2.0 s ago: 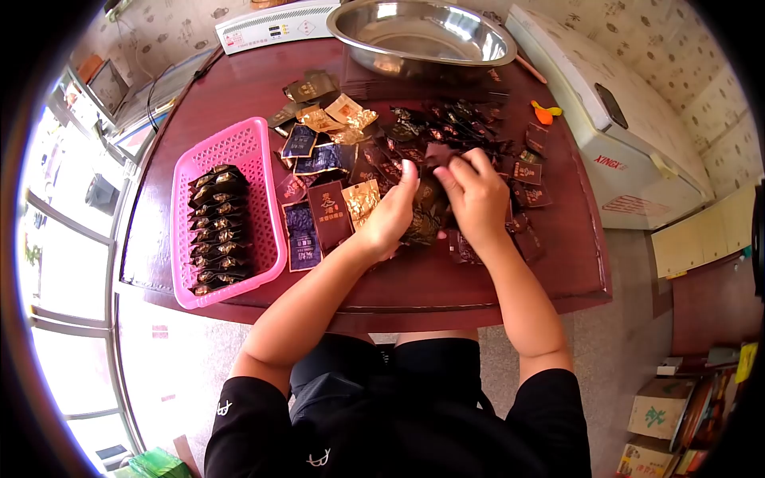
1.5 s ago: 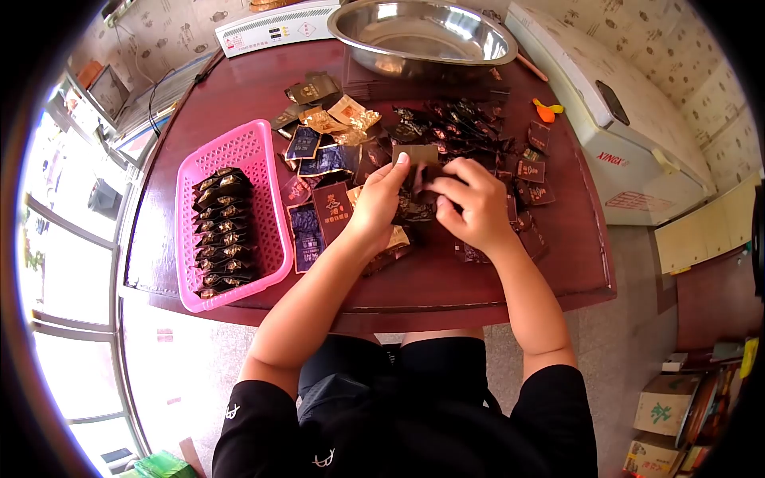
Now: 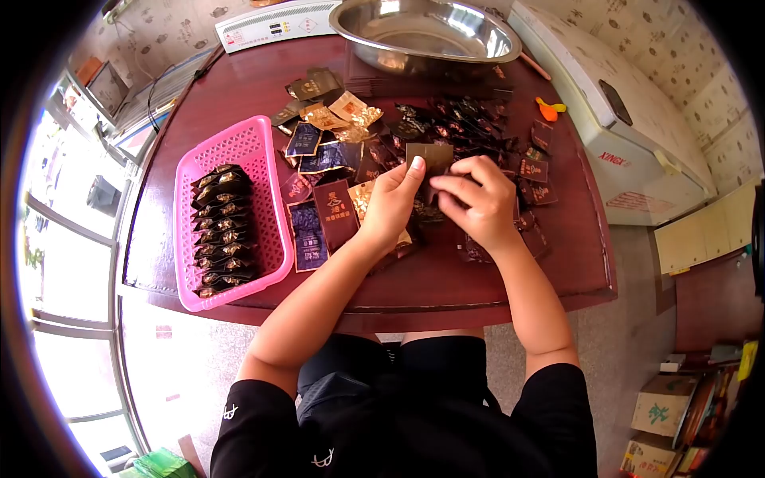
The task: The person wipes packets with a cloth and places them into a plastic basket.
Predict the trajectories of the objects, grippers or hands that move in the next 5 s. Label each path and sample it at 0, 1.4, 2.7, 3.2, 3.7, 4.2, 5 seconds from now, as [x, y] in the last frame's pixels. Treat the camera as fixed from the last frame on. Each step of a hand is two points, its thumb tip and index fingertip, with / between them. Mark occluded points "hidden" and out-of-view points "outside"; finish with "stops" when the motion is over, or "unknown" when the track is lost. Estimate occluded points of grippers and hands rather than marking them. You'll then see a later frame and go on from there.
dark brown cloth: [447, 191] [430, 198] [431, 199] [428, 198] [425, 200] [432, 206] [509, 154]
olive-brown foil packet: [427, 177] [437, 163] [220, 167] [228, 172] [226, 166] [224, 160] [224, 160]
bunch of olive-brown packets: [313, 85] [313, 85] [313, 85] [313, 85] [313, 85] [323, 96] [427, 189]
left hand: [419, 158]/[439, 169] [402, 154]/[441, 163] [206, 164]/[214, 152] [213, 169]/[220, 157] [269, 99]/[268, 88] [333, 79]/[305, 70] [441, 165]/[434, 148]
right hand: [444, 193]/[440, 183] [429, 217]/[417, 209] [431, 198]/[420, 183] [430, 200]/[421, 186] [428, 207]/[422, 193] [434, 229]/[422, 202] [506, 152]/[509, 140]

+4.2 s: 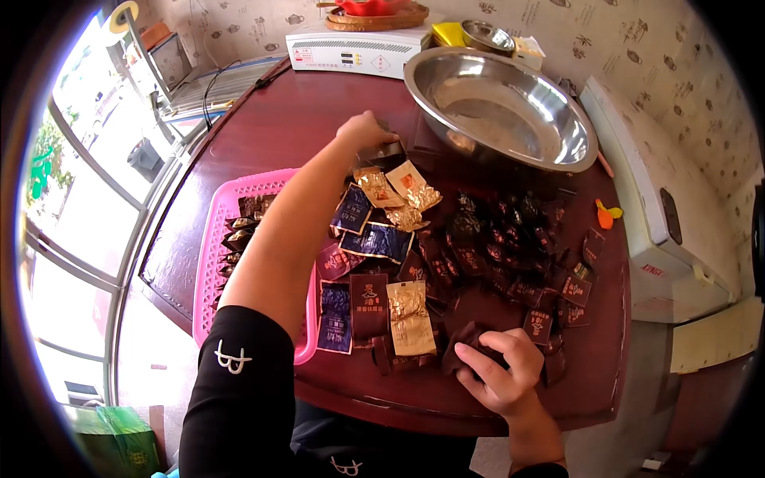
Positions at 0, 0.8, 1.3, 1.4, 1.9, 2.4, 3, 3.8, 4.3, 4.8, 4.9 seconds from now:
dark brown cloth: [467, 347] [560, 304] [506, 319] [510, 317] [517, 317] [533, 318] [520, 325] [544, 344] [513, 339] [484, 335] [468, 334]
bunch of olive-brown packets: [382, 153] [468, 306] [474, 374] stops
olive-brown foil packet: [344, 167] [344, 167] [350, 169] [361, 164] [387, 155] [486, 334] [486, 334] [486, 334] [491, 295] [463, 288] [460, 285]
left hand: [396, 138]/[369, 119] [489, 296]/[486, 265] [363, 164]/[357, 154] [363, 176]/[360, 165] [381, 160]/[369, 141] [483, 244]/[491, 213] [454, 218]/[468, 206] [452, 318]/[473, 307] [474, 297]/[508, 270] [465, 286]/[499, 277] [454, 278]/[495, 275]
right hand: [462, 365]/[459, 347] [558, 300]/[565, 291] [508, 319]/[515, 309] [512, 318]/[519, 308] [509, 312]/[515, 306] [535, 304]/[539, 306] [511, 318]/[519, 319] [540, 336]/[542, 321] [499, 323]/[516, 323] [483, 346]/[486, 343] [462, 343]/[456, 341]

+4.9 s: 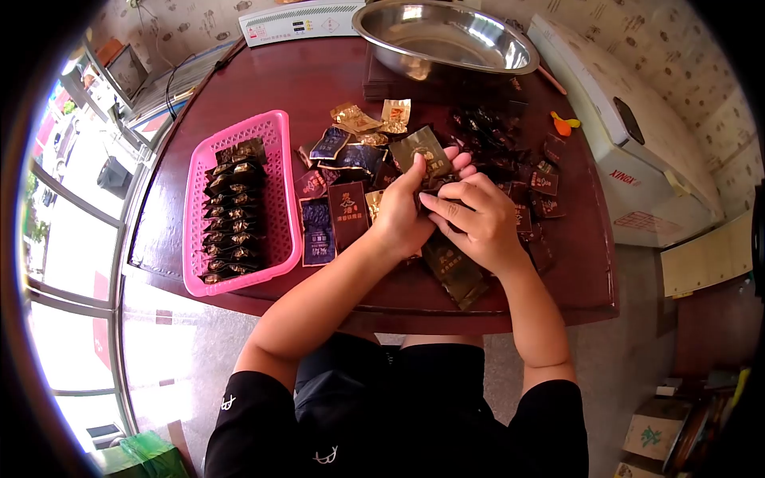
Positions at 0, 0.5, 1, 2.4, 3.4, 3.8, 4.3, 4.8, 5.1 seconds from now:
dark brown cloth: [440, 197] [482, 201] [453, 206] [458, 202] [465, 214] [467, 208] [476, 184] [501, 184] [445, 217]
olive-brown foil packet: [424, 161] [428, 167] [440, 176] [446, 197] [443, 186] [440, 186] [447, 197] [453, 195] [431, 170]
left hand: [417, 152]/[454, 149] [393, 138]/[452, 147] [389, 150]/[461, 166] [387, 153]/[465, 174] [385, 153]/[462, 172] [380, 152]/[456, 167] [396, 152]/[467, 181] [412, 154]/[469, 179] [406, 150]/[445, 156]
right hand: [438, 213]/[429, 201] [473, 189]/[471, 183] [439, 206]/[434, 196] [446, 195]/[445, 187] [453, 210]/[453, 206] [451, 204]/[452, 200] [466, 176]/[467, 168] [486, 164]/[491, 160] [429, 221]/[426, 210]

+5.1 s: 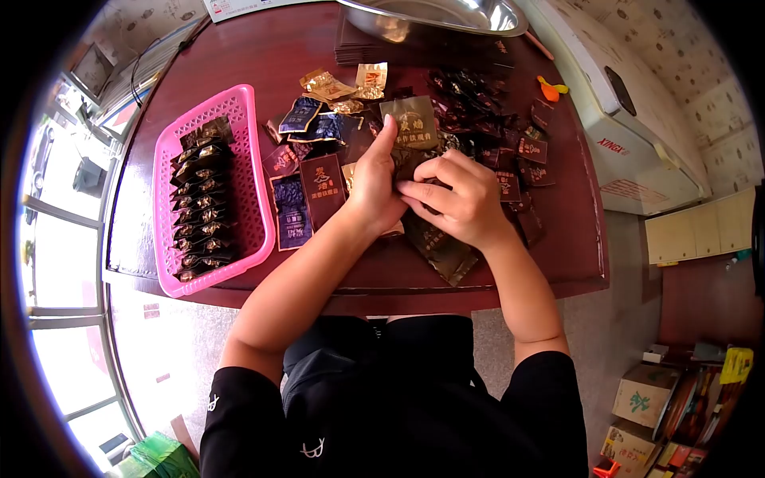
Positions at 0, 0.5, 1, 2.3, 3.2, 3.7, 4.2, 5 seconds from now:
dark brown cloth: [430, 191] [427, 181] [475, 155] [441, 198] [467, 150] [482, 161] [514, 144] [442, 176]
olive-brown foil packet: [412, 139] [414, 135] [411, 139] [420, 158] [427, 124] [451, 147] [450, 148] [431, 140]
left hand: [384, 117]/[428, 123] [386, 119]/[427, 124] [391, 112]/[424, 114] [415, 125]/[431, 136] [401, 116]/[435, 114] [431, 136]/[457, 135] [424, 126]/[454, 134] [417, 134]/[429, 151]
right hand: [412, 195]/[409, 185] [413, 190]/[404, 178] [460, 147]/[465, 141] [414, 193]/[424, 180] [464, 155]/[464, 150] [471, 141]/[470, 132] [509, 122]/[514, 121] [423, 186]/[431, 176]

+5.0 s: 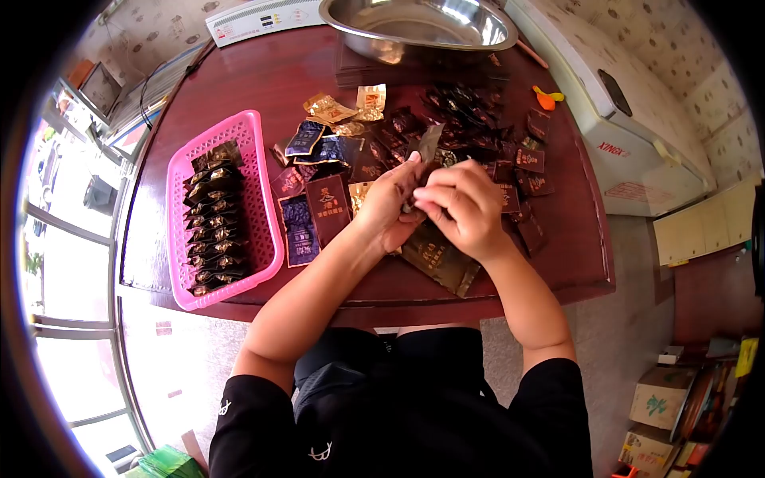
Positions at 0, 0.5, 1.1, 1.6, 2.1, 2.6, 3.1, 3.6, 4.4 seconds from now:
dark brown cloth: [435, 191] [420, 181] [476, 152] [491, 164] [335, 204] [241, 149] [245, 148] [240, 157] [467, 154]
olive-brown foil packet: [426, 158] [424, 155] [441, 167] [446, 165] [297, 155] [211, 125] [210, 156] [218, 166] [208, 156]
left hand: [412, 152]/[424, 168] [406, 145]/[422, 156] [428, 156]/[437, 159] [421, 147]/[434, 152] [283, 161]/[271, 146] [195, 148]/[197, 143] [196, 180]/[196, 180] [198, 181]/[201, 169] [339, 213]/[341, 190]
right hand: [419, 201]/[424, 192] [423, 192]/[427, 187] [476, 148]/[480, 144] [478, 149]/[477, 137] [322, 212]/[315, 175] [227, 126]/[226, 112] [222, 147]/[220, 138] [216, 152]/[211, 136] [471, 114]/[476, 75]

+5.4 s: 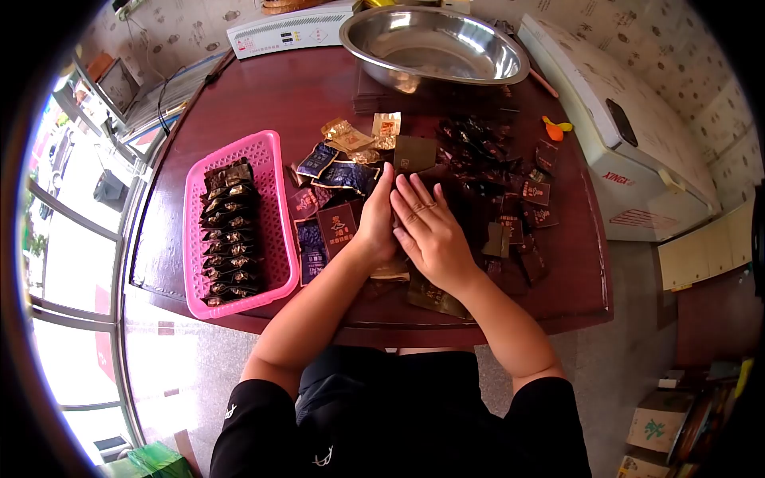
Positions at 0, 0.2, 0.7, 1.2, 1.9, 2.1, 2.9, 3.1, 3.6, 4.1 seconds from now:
dark brown cloth: [454, 209] [451, 201] [448, 201] [437, 191] [421, 197] [415, 179] [421, 212] [422, 215] [413, 198] [473, 176]
olive-brown foil packet: [414, 161] [425, 165] [402, 155] [414, 154] [377, 160] [377, 165] [379, 169] [398, 179] [405, 161] hidden
left hand: [388, 166]/[421, 171] [405, 168]/[434, 172] [375, 165]/[413, 155] [396, 170]/[433, 171] [370, 167]/[399, 153] [386, 173]/[408, 155] [369, 169]/[401, 166] [374, 162]/[411, 160] [373, 169]/[415, 169] [461, 229]/[460, 240]
right hand: [398, 230]/[392, 193] [417, 215]/[412, 177] [397, 228]/[402, 192] [415, 213]/[415, 177] [390, 238]/[384, 209] [410, 214]/[416, 170] [407, 238]/[405, 226] [411, 241]/[410, 225] [394, 241]/[393, 198] [474, 190]/[478, 155]

